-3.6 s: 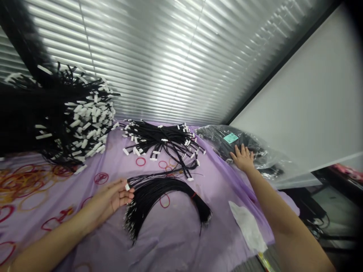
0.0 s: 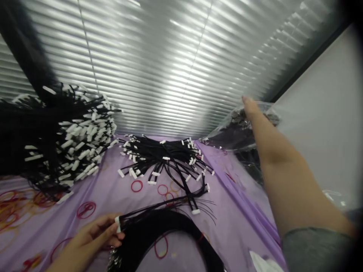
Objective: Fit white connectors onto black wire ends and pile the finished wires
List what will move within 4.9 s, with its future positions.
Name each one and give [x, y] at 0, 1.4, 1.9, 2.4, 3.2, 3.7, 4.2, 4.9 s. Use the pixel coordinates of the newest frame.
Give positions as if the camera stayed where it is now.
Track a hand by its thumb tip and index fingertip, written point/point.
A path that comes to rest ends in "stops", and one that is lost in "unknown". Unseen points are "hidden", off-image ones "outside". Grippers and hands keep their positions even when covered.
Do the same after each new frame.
black wire harness with white connectors: [163, 205] [164, 197] stops
clear plastic bag of black wires: hidden [253, 166] [257, 166] [289, 152] [250, 147] [284, 149] [277, 148] [278, 148]
purple plastic table cover: [153, 196] [153, 196] [153, 196] [153, 196] [153, 196] [153, 196] [223, 231] [215, 238]
left hand: [120, 225]/[122, 220] [135, 218]/[137, 206] [249, 175]/[253, 187] [278, 136]/[272, 137] [245, 119]/[238, 119] [239, 140]/[237, 134] [220, 153]/[219, 146] [229, 174]/[229, 165]

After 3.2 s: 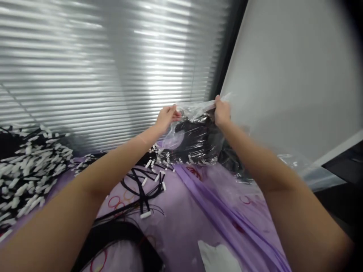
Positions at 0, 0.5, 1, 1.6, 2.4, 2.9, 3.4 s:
clear plastic bag of black wires: [194, 136] [226, 127] [217, 129] [216, 129] [203, 123] [200, 128] [199, 132]
purple plastic table cover: [167, 227] [167, 227] [178, 232] [178, 239] [170, 230] [170, 230] outside
left hand: [179, 110]/[178, 112] [192, 130]/[191, 125] [181, 147]/[180, 142] [195, 166]/[196, 157] [146, 162]/[155, 181] unknown
right hand: [216, 95]/[213, 101] [266, 95]/[257, 104] [246, 100]/[239, 115] [221, 100]/[220, 115] [185, 103]/[187, 108] [208, 120]/[208, 116] outside

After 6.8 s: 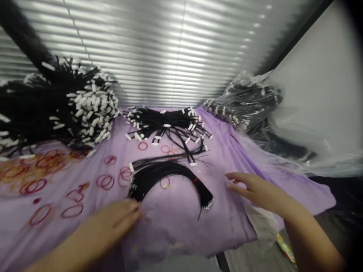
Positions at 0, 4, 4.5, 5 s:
purple plastic table cover: [164, 204] [162, 208] [166, 206] [164, 214]
right hand: [229, 183]/[225, 174] [227, 197]/[224, 177] [256, 189]/[254, 177] [242, 196]/[240, 177]

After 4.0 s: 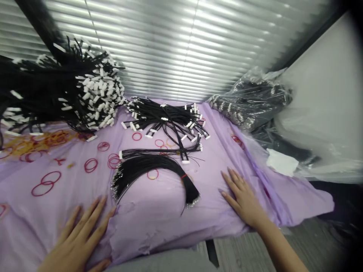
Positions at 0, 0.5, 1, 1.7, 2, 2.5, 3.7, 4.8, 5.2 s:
right hand: [223, 191]/[222, 172] [253, 186]/[253, 175] [238, 191]/[238, 172] [224, 186]/[218, 168] [168, 151]/[165, 149] [139, 166]/[140, 167] [143, 156]/[143, 160] [142, 158]/[143, 163] [142, 160]/[145, 163]

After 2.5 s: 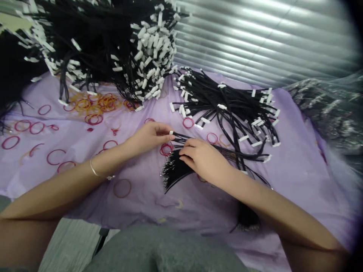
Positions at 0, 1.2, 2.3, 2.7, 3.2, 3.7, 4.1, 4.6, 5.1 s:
left hand: [176, 138]/[177, 138] [177, 148]/[179, 144] [177, 150]/[180, 146] stops
right hand: [181, 156]/[180, 156] [189, 146]/[187, 151] [186, 148]/[186, 154] [186, 150]/[188, 155] [186, 150]/[187, 155] [186, 151]/[187, 156] stops

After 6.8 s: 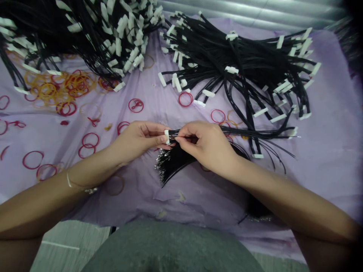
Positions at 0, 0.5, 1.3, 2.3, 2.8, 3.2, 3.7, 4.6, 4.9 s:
right hand: [180, 138]/[180, 142] [177, 136]/[176, 143] [184, 134]/[181, 133] [180, 139]/[180, 141] [178, 139]/[178, 139] [176, 138]/[176, 138] [176, 140]/[176, 141] [182, 137]/[182, 140] [178, 137]/[179, 141]

